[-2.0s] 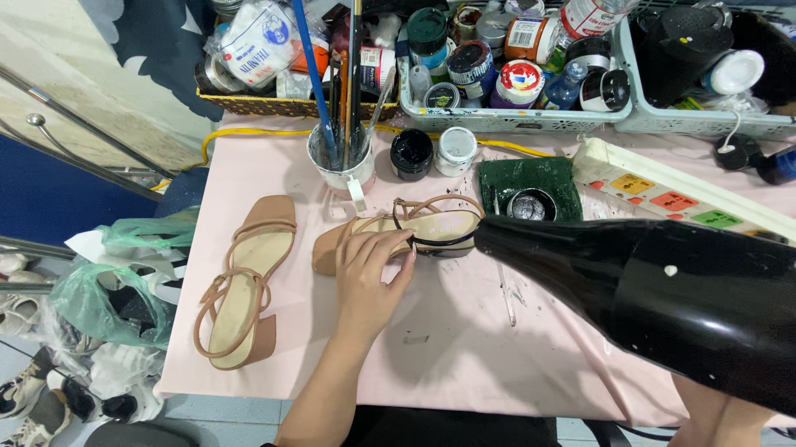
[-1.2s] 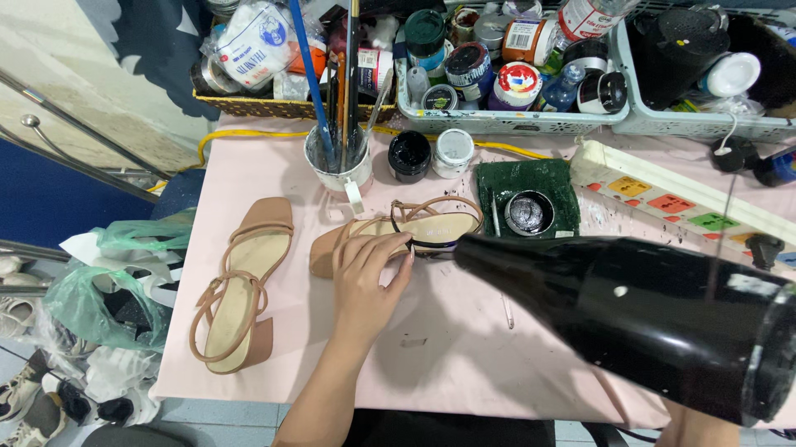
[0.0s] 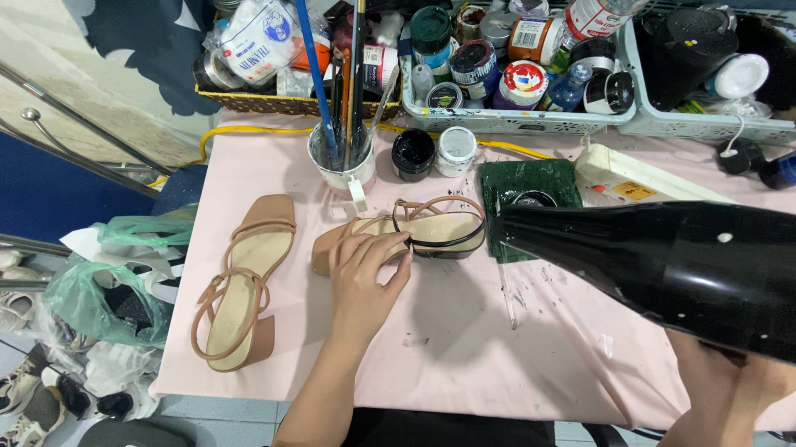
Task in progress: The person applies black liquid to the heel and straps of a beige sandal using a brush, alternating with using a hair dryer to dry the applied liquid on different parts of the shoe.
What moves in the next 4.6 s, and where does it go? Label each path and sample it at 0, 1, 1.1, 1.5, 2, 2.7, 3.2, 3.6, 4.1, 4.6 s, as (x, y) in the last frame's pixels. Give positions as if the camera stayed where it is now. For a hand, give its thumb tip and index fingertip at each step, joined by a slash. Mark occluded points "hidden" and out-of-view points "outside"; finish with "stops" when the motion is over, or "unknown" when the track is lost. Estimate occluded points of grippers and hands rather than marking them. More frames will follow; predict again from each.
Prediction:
black hair dryer: (684, 267) (684, 272) (678, 274) (700, 242) (661, 255) (673, 258) stops
beige sandal with black heel: (402, 237) (402, 236) (402, 236) (404, 234) (403, 236) (407, 233) (407, 235) (419, 242) (391, 223) (413, 226)
thin clear-handled paintbrush: (506, 286) (506, 286) (506, 286) (506, 286) (506, 286) (506, 286) (531, 271) (627, 253) (683, 220) (731, 236)
left hand: (409, 259)/(405, 235) (406, 260)/(403, 236) (407, 260)/(404, 236) (409, 258)/(405, 234) (419, 258)/(419, 233) (406, 271)/(396, 211) (406, 263)/(396, 222) (416, 276)/(414, 232) (382, 251)/(416, 229) (410, 254)/(433, 237)
right hand: (666, 303)/(708, 296) (655, 305)/(687, 299) (646, 308)/(682, 301) (672, 288)/(699, 289) (646, 320)/(663, 309) (532, 286)/(539, 256) (506, 261)/(507, 237) (573, 230)/(568, 216) (628, 206)/(636, 196) (658, 207)/(659, 207)

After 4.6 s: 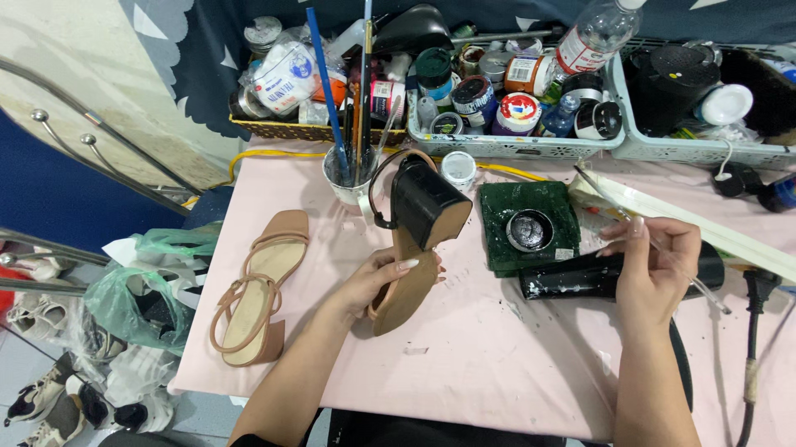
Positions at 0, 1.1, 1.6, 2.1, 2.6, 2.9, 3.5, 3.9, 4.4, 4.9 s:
beige sandal with black heel: (413, 242) (420, 250) (424, 255) (434, 270) (440, 275) (439, 274) (434, 273) stops
thin clear-handled paintbrush: (649, 238) (612, 248) (601, 252) (589, 209) (441, 144) (484, 130) (577, 213) (567, 222) (592, 217) (626, 233)
left hand: (409, 267)/(432, 254) (434, 273)/(401, 250) (445, 263)/(413, 238) (447, 281)/(416, 257) (454, 295)/(418, 262) (454, 294)/(415, 276) (451, 281)/(428, 261) (445, 282)/(414, 263) (491, 292)/(471, 267) (546, 256)/(522, 191)
right hand: (639, 228)/(640, 228) (575, 246)/(578, 249) (570, 246)/(576, 254) (587, 208)/(595, 212) (442, 156)/(449, 158) (499, 130)/(501, 138) (596, 222)/(594, 222) (575, 233)/(582, 225) (577, 216)/(587, 219) (580, 219)/(589, 218)

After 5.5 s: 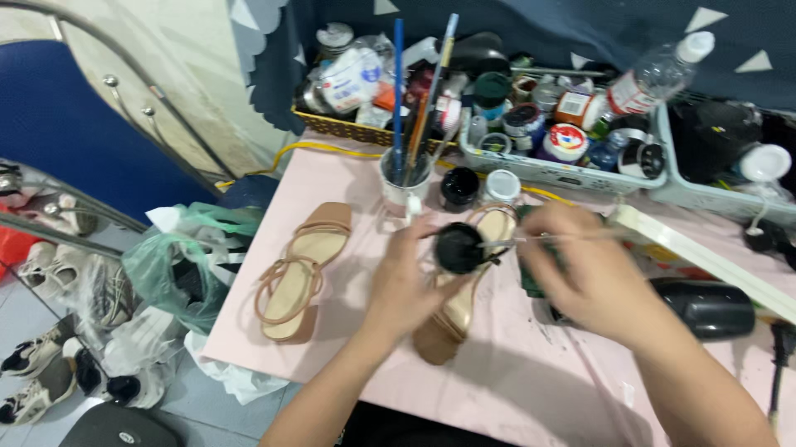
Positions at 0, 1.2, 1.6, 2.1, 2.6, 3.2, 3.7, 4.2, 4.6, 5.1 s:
thin clear-handled paintbrush: (547, 238) (356, 209) (353, 208) (352, 210) (364, 212) (419, 227) (423, 230) (434, 230) (543, 251) (720, 260)
small round cup of black paint: (458, 248) (374, 236) (374, 236) (374, 236) (374, 236) (391, 245) (393, 246) (397, 244) (469, 250) (617, 260)
black paintbrush with gold end: (424, 114) (419, 95) (440, 95) (476, 103) (408, 104) stops
left hand: (466, 278)/(430, 223) (350, 210)/(345, 197) (347, 212)/(342, 199) (346, 213)/(340, 200) (365, 218)/(357, 205) (393, 273)/(359, 216) (401, 267)/(368, 214) (405, 266)/(374, 218) (474, 277)/(448, 222) (612, 288)/(600, 228)
right hand: (523, 247)/(529, 236) (408, 113)/(427, 105) (418, 121)/(422, 111) (438, 129)/(446, 123) (388, 146)/(408, 100) (402, 230)/(411, 229) (412, 226)/(414, 227) (424, 230)/(430, 233) (527, 243)/(520, 248) (716, 244)/(697, 259)

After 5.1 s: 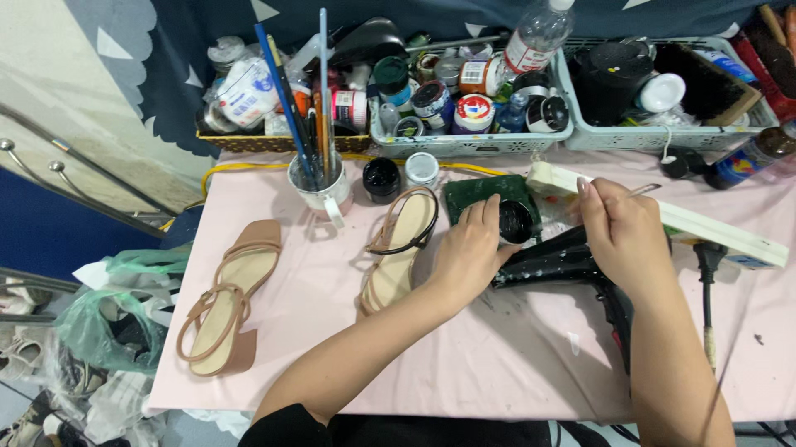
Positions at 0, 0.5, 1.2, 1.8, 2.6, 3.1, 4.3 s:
beige sandal with black heel: (397, 257) (397, 257) (397, 257) (394, 267) (382, 255) (376, 256) (370, 232)
thin clear-handled paintbrush: (591, 205) (553, 199) (545, 201) (546, 208) (551, 206) (553, 203) (543, 209)
small round cup of black paint: (512, 222) (499, 213) (491, 213) stops
left hand: (515, 250)/(492, 195) (502, 237)/(472, 173) (434, 267)/(419, 257) (413, 294)/(374, 268) (363, 277)/(356, 237) (361, 270)/(350, 235) (324, 248)/(329, 225)
right hand: (582, 190)/(574, 207) (536, 189)/(532, 200) (538, 190)/(539, 200) (545, 192)/(540, 206) (549, 190)/(541, 203) (548, 186)/(540, 197) (540, 193)/(533, 203)

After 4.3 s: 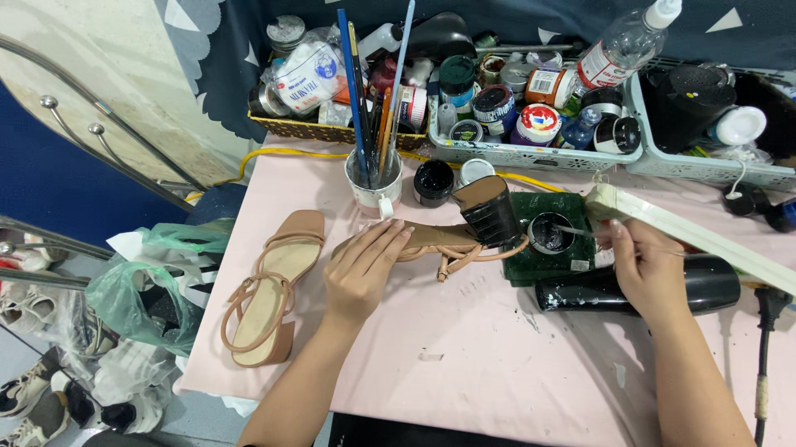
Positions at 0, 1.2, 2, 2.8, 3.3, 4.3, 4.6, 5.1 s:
thin clear-handled paintbrush: (618, 241) (610, 291) (591, 301) (602, 308) (595, 300) (602, 303) (632, 309) (600, 297)
right hand: (619, 224)/(606, 233) (603, 274)/(612, 283) (588, 282)/(606, 291) (587, 276)/(598, 288) (584, 280)/(602, 291) (597, 277)/(614, 291) (634, 284)/(648, 298) (589, 277)/(600, 293)

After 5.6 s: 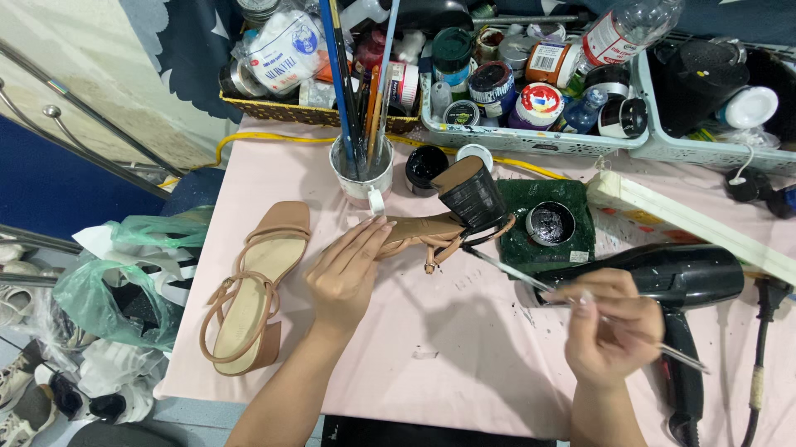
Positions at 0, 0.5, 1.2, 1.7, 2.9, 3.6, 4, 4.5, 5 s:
thin clear-handled paintbrush: (585, 309) (603, 305) (588, 312) (568, 347) (551, 329) (546, 330) (553, 330) (571, 324) (596, 316)
right hand: (593, 286)/(611, 301) (594, 280)/(613, 298) (569, 288)/(589, 298) (537, 320)/(546, 336) (548, 307)/(568, 315) (542, 306)/(561, 316) (535, 302)/(539, 311) (555, 296)/(574, 308) (597, 293)/(616, 305)

